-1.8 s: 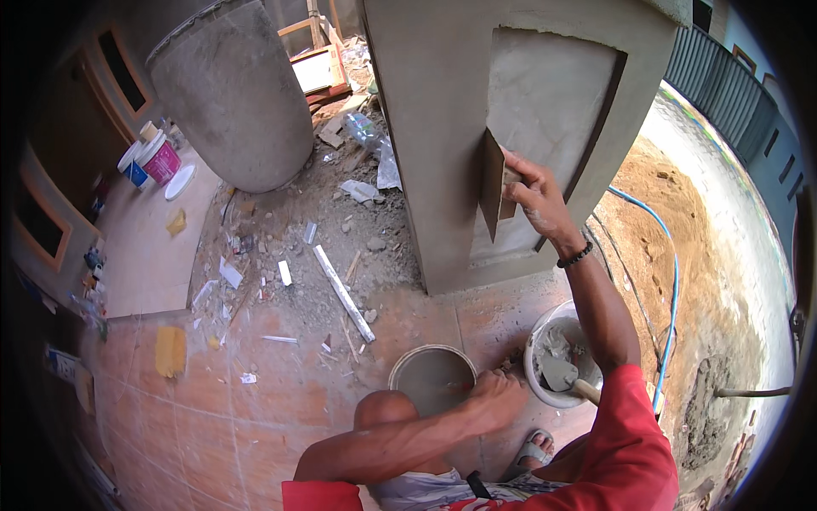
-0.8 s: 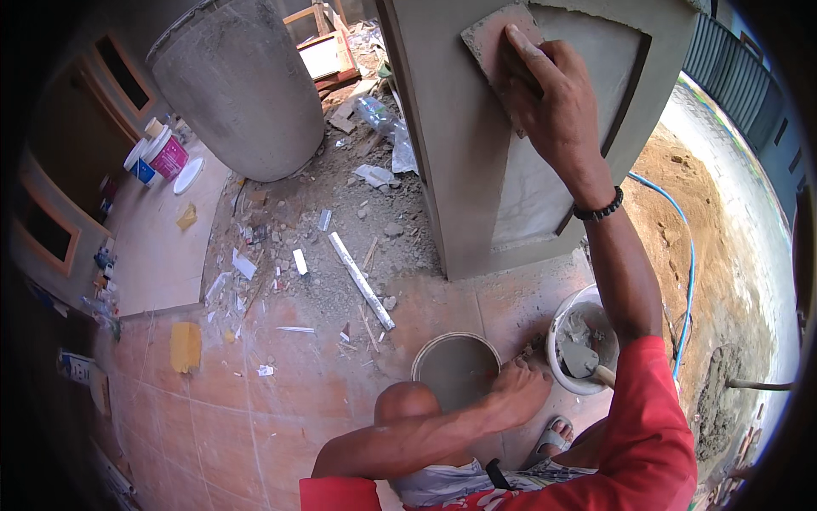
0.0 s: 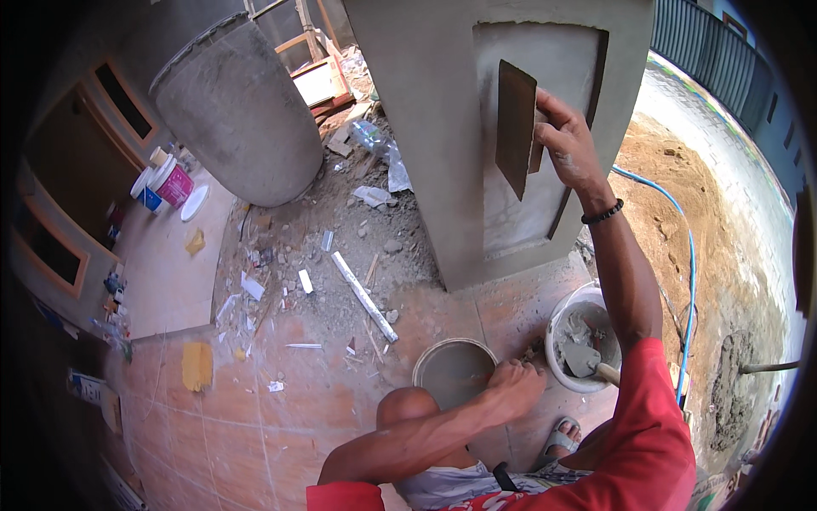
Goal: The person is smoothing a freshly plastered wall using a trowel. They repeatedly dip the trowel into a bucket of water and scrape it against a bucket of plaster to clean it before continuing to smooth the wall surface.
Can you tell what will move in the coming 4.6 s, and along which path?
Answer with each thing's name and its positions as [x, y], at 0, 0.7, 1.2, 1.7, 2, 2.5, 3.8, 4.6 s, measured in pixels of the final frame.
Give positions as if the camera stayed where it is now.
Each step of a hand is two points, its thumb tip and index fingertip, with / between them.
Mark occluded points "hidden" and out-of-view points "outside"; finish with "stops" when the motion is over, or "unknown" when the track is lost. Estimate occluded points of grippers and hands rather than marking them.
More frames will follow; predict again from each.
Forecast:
rectangular plastering trowel with wooden block handle: [518, 130] [504, 224] [435, 205] [474, 204] [481, 208] [463, 186] [458, 271] [589, 333]
left hand: [521, 392]/[528, 377] [522, 400]/[531, 375] [516, 400]/[527, 375] [527, 401]/[538, 379] [521, 406]/[534, 383] [526, 397]/[534, 383] [518, 413]/[528, 386] [509, 452]/[522, 416]
right hand: [527, 128]/[514, 88] [503, 223]/[502, 184] [441, 212]/[440, 176] [482, 217]/[466, 190] [478, 224]/[473, 192] [470, 200]/[455, 164] [469, 280]/[449, 260] [585, 324]/[576, 307]

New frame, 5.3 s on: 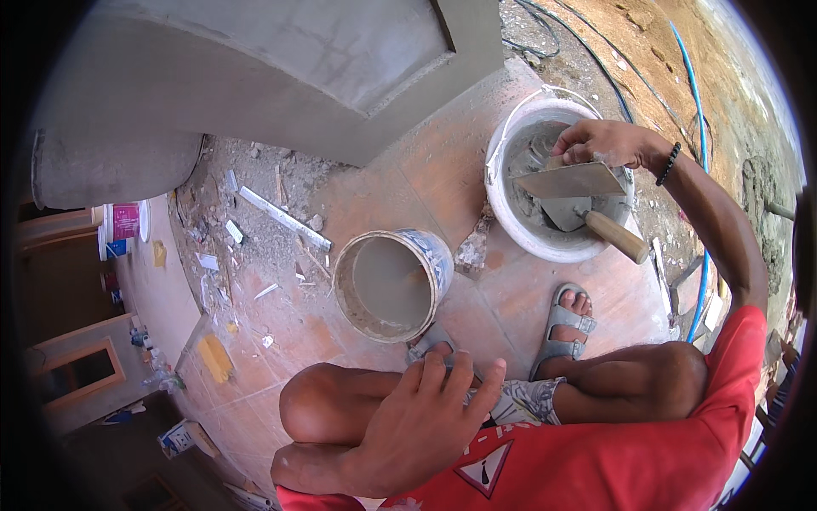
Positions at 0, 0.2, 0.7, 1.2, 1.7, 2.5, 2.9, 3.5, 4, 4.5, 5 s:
rectangular plastering trowel with wooden block handle: [569, 180] [541, 204] [536, 203] [532, 203] [526, 202] [556, 194] [546, 201] [548, 211] [564, 188] [453, 126] [409, 128]
left hand: [479, 413]/[495, 363] [486, 416]/[501, 370] [480, 421]/[504, 383] [487, 423]/[514, 385] [481, 430]/[490, 400] [468, 425]/[484, 377] [474, 422]/[495, 372] [524, 243]/[515, 234] [528, 257]/[521, 247] [490, 429]/[517, 383] [454, 371]/[478, 334]
right hand: [572, 161]/[562, 157] [540, 183]/[518, 176] [388, 278]/[386, 275] [372, 287]/[371, 280] [553, 170]/[521, 171] [557, 170]/[551, 179] [550, 184]/[545, 184] [554, 204]/[557, 197] [579, 170]/[571, 177] [479, 111]/[450, 110] [423, 135]/[407, 107]

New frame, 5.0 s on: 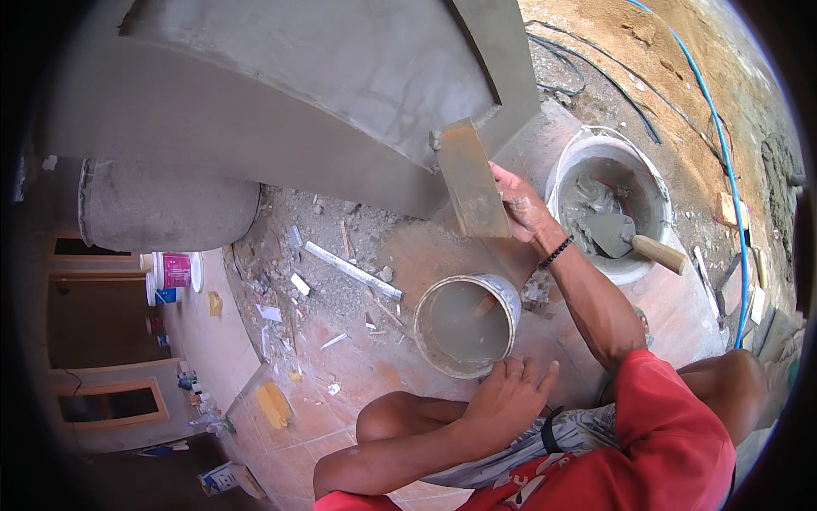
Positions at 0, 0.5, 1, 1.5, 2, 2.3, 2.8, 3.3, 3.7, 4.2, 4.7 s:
rectangular plastering trowel with wooden block handle: [471, 181] [403, 194] [316, 156] [272, 136] [267, 152] [288, 189] [291, 76] [389, 118] [305, 148] [319, 101] [348, 97]
left hand: [529, 398]/[549, 362] [549, 421]/[551, 380] [558, 419]/[558, 389] [562, 423]/[563, 388] [565, 426]/[568, 386] [561, 429]/[568, 385] [562, 438]/[575, 388] [557, 445]/[570, 391] [554, 445]/[568, 396] stops
right hand: [485, 187]/[466, 162] [411, 216]/[409, 172] [345, 189]/[331, 142] [306, 166]/[285, 117] [298, 185]/[274, 138] [322, 201]/[291, 159] [301, 68]/[277, 36] [407, 119]/[389, 78] [333, 172]/[316, 140] [339, 86]/[322, 53] [366, 89]/[349, 54]

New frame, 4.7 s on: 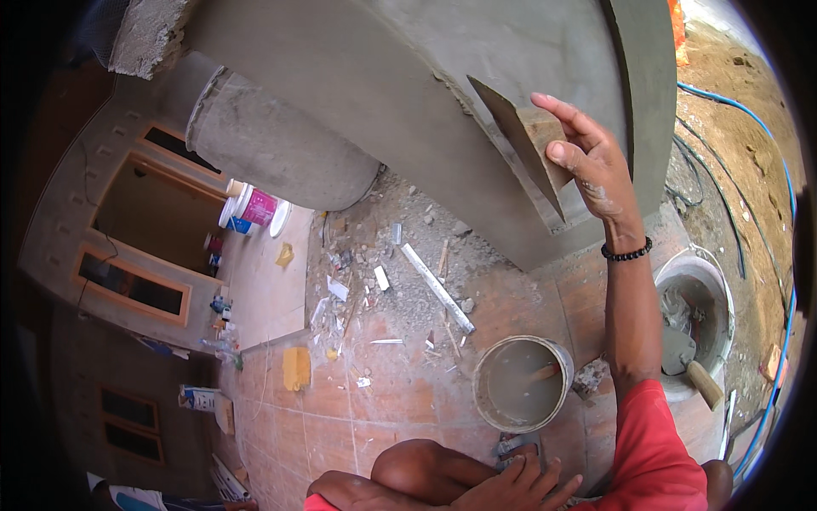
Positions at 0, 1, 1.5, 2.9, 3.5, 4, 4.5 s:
rectangular plastering trowel with wooden block handle: [525, 143] [500, 155] [517, 145] [507, 146] [488, 103] [413, 150] [481, 186]
left hand: outside/[578, 478] outside/[575, 482] outside/[573, 483] outside/[578, 485] outside/[584, 488] outside/[566, 499] outside/[574, 492]
right hand: [547, 146]/[534, 101] [502, 176]/[519, 143] [520, 179]/[538, 142] [520, 140]/[504, 103] [492, 125]/[511, 66] [437, 175]/[424, 131] [499, 208]/[490, 163]

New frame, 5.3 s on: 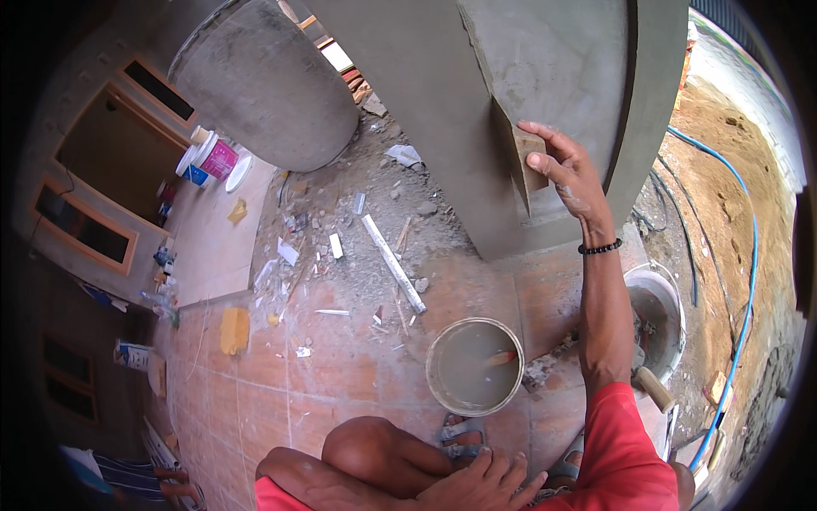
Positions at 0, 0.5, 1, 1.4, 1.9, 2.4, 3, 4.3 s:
rectangular plastering trowel with wooden block handle: [517, 153] [539, 194] [459, 204] [457, 196] [470, 199] [449, 63] [491, 223] [402, 3]
left hand: [512, 506]/[540, 470] [513, 510]/[541, 474] [511, 503]/[539, 467] [510, 508]/[538, 467] [510, 510]/[538, 470] [506, 505]/[535, 468] [509, 507]/[535, 470] [505, 509]/[565, 434]
right hand: [526, 157]/[517, 128] [543, 194]/[550, 167] [459, 224]/[468, 198] [470, 219]/[474, 189] [480, 220]/[471, 195] [488, 82]/[459, 47] [499, 227]/[499, 199] [449, 3]/outside

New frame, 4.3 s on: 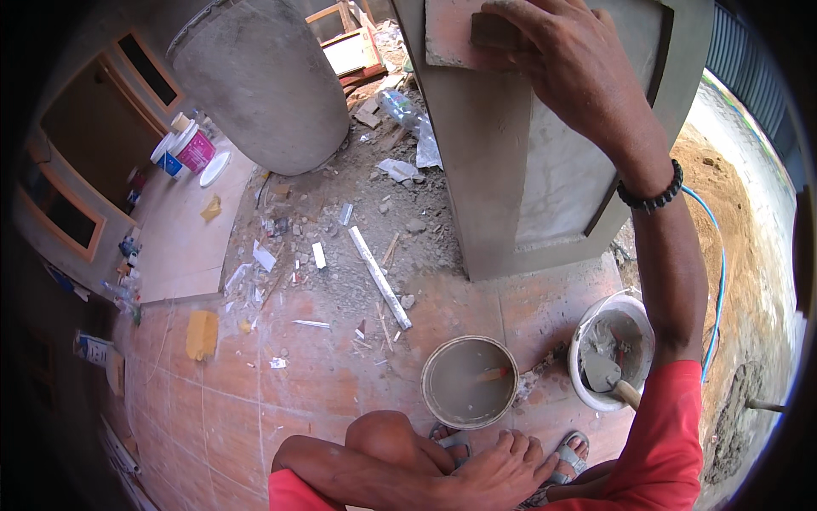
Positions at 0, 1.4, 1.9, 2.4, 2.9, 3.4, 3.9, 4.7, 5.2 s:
rectangular plastering trowel with wooden block handle: [488, 32] [485, 69] [488, 28] [505, 238] [572, 223] [553, 208] [513, 205] [501, 226] [497, 211]
left hand: outside/[570, 438] [533, 483]/[570, 442] [530, 494]/[570, 445] [515, 508]/[554, 452] [520, 485]/[551, 451] [535, 496]/[557, 461] [533, 500]/[557, 465] [534, 502]/[555, 468] [529, 506]/[551, 471]
right hand: [530, 46]/[503, 25] [519, 89]/[489, 55] [525, 64]/[502, 38] [510, 253]/[495, 229] [590, 224]/[568, 193] [568, 205]/[559, 182] [500, 219]/[522, 200] [494, 248]/[508, 220] [499, 242]/[510, 208]

